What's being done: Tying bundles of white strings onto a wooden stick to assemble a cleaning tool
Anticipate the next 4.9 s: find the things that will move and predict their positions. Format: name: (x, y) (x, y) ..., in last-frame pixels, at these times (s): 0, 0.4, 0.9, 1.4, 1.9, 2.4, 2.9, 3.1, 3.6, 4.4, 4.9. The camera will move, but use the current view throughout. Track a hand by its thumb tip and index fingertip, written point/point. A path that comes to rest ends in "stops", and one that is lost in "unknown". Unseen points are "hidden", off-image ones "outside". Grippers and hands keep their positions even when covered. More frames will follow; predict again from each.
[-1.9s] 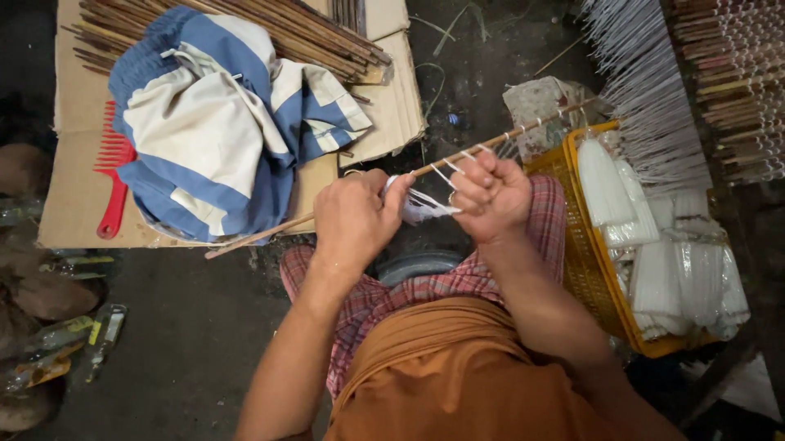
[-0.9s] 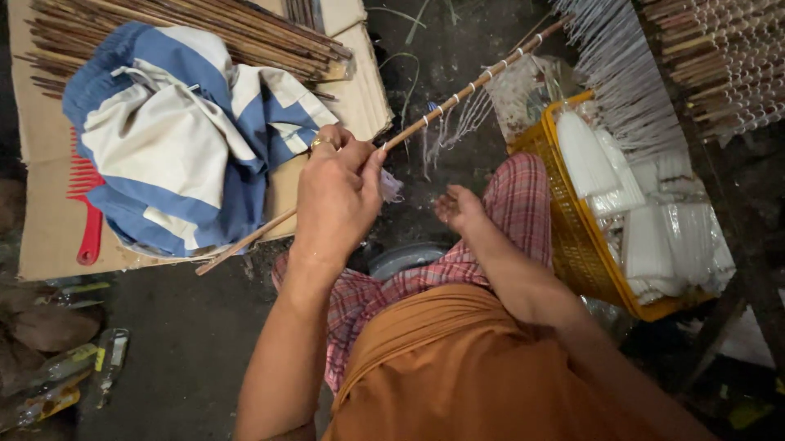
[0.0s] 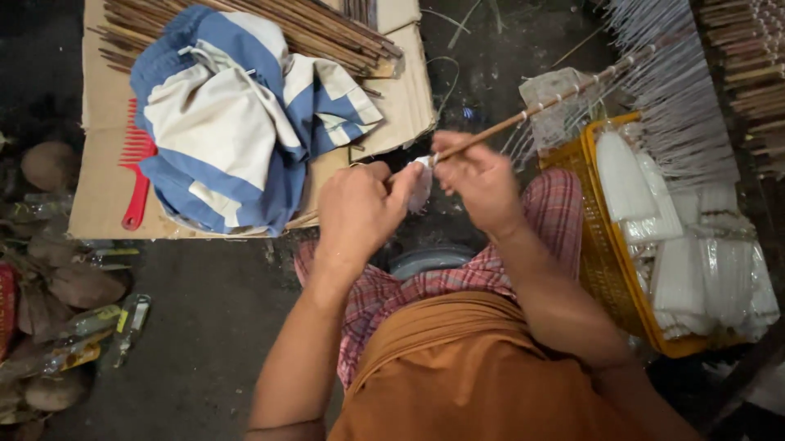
right hand: (445, 157)/(448, 138) (439, 168)/(440, 163) (447, 165)/(443, 165) (457, 156)/(451, 156) (429, 177)/(429, 163) (450, 161)/(443, 163) (441, 169)/(440, 168) (427, 182)/(432, 173) (433, 177)/(431, 169) (486, 148)/(477, 148) (499, 170)/(494, 180)

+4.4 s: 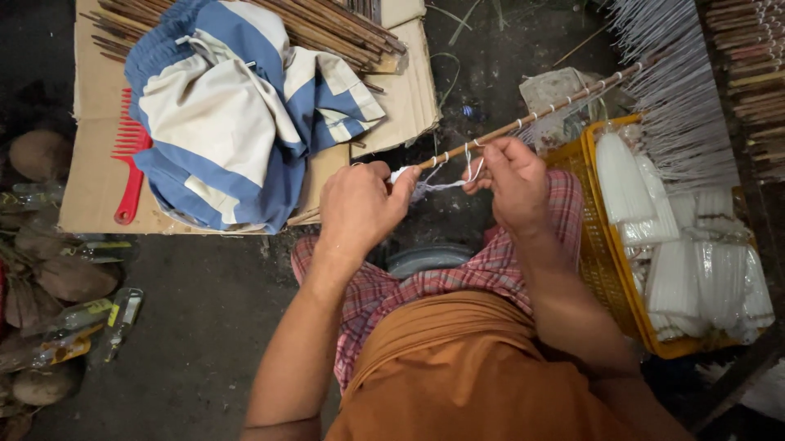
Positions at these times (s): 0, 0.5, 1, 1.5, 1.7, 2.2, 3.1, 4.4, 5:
wooden stick with white string loops: (485, 140) (498, 144) (501, 140) (488, 120) (490, 121) (495, 130) (515, 117) (530, 121) (532, 122)
bundle of white strings: (411, 183) (425, 190) (428, 187) (422, 183) (432, 180) (427, 184) (427, 178) (416, 185) (418, 191)
left hand: (414, 172)/(387, 193) (427, 174)/(398, 198) (419, 172)/(392, 190) (423, 154)/(393, 180) (431, 151)/(399, 175) (428, 168)/(416, 130) (422, 168)/(391, 193) stops
right hand: (490, 147)/(480, 146) (503, 169)/(498, 180) (530, 155)/(524, 156) (497, 189)/(494, 197) (483, 181)/(481, 190) (442, 160)/(439, 163) (438, 204)/(444, 201) (441, 168)/(435, 171) (442, 174)/(442, 172)

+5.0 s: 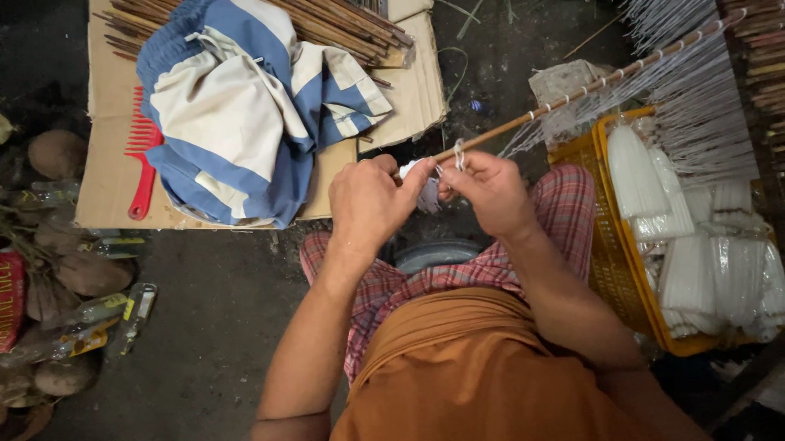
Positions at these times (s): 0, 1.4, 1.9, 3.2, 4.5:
wooden stick with white string loops: (540, 111) (554, 118) (560, 114) (537, 92) (546, 96)
bundle of white strings: (424, 184) (434, 191) (424, 179) (420, 173) (443, 177)
left hand: (429, 164)/(396, 189) (442, 166)/(403, 189) (441, 166)/(403, 189) (429, 149)/(397, 174) (421, 180)/(439, 155)
right hand: (449, 166)/(448, 164) (513, 165)/(504, 170) (510, 161)/(500, 166) (478, 187)/(477, 192) (460, 162)/(457, 146)

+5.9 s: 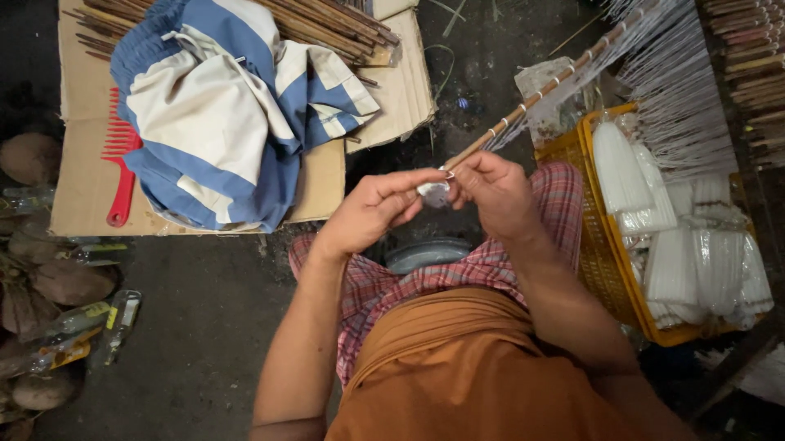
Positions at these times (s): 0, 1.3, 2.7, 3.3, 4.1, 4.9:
wooden stick with white string loops: (530, 102) (529, 100) (539, 88) (542, 91) (534, 86) (532, 82)
bundle of white strings: (433, 192) (439, 198) (433, 174) (432, 178) (430, 186) (427, 182)
left hand: (412, 193)/(438, 172) (419, 197)/(446, 175) (420, 178)/(438, 156) (421, 180)/(439, 158) (415, 183)/(439, 166) (412, 177)/(430, 156)
right hand: (456, 165)/(455, 174) (461, 171)/(455, 173) (447, 195)/(452, 191) (446, 179)/(444, 170) (453, 173)/(451, 165) (459, 173)/(449, 168)

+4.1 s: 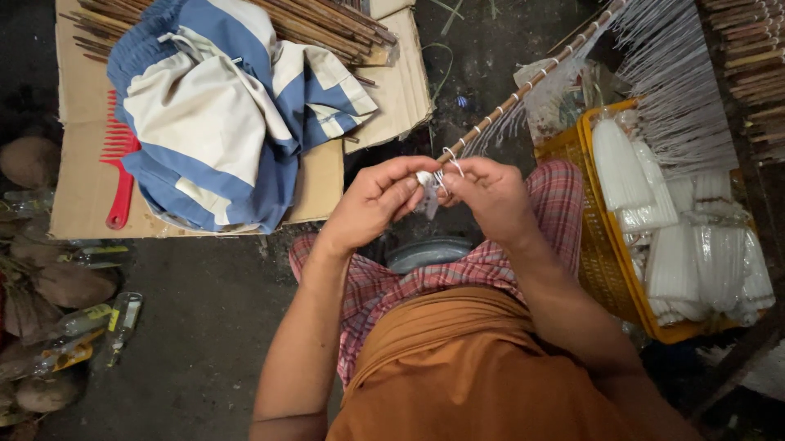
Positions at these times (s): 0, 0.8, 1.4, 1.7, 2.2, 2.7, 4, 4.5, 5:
wooden stick with white string loops: (530, 85) (528, 80) (547, 63) (560, 68) (576, 73) (561, 68) (709, 87) outside outside
bundle of white strings: (427, 186) (424, 182) (431, 169) (440, 174) (451, 172) (476, 176) (465, 201) (399, 231) (407, 233)
left hand: (412, 183)/(436, 166) (408, 177)/(426, 156) (419, 164)/(430, 152) (428, 167)/(437, 156) (444, 169)/(453, 162) (466, 194)/(475, 163) (459, 204)/(453, 211) (393, 223)/(393, 226) (385, 229)/(384, 232)
right hand: (450, 173)/(448, 164) (456, 172)/(447, 168) (466, 202)/(468, 198) (465, 174)/(466, 140) (472, 164)/(466, 160) (491, 155)/(488, 153) (690, 112)/(675, 155) outside outside

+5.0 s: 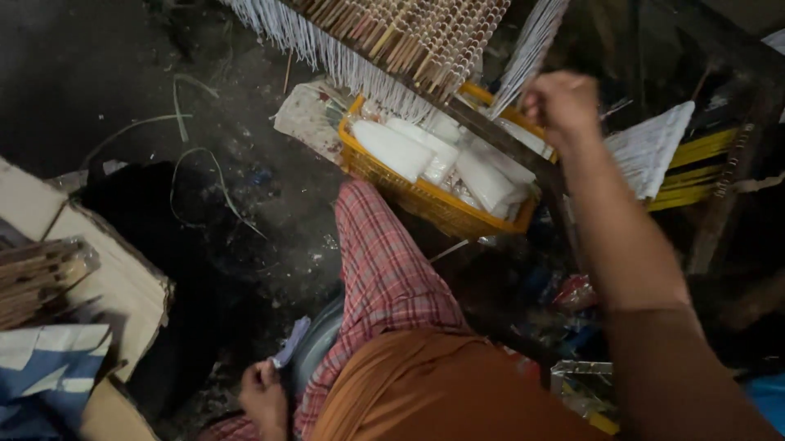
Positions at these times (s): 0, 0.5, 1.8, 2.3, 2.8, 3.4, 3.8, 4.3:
wooden stick with white string loops: (537, 43) (508, 42) hidden hidden hidden hidden hidden hidden
bundle of white strings: (290, 344) (281, 359) (249, 389) outside outside outside outside outside
bare wooden stick: hidden hidden hidden (10, 280) (125, 254) (246, 379) (280, 364) (287, 359)
left hand: (266, 363)/(268, 365) (261, 369)/(264, 373) (252, 395)/(260, 397) outside outside outside outside outside
right hand: (533, 83)/(530, 86) (490, 93)/(495, 100) (256, 204)/(250, 192) (38, 287)/(54, 274) (291, 284)/(290, 283) (341, 323)/(329, 315) (358, 306)/(351, 300) (363, 299)/(356, 291)

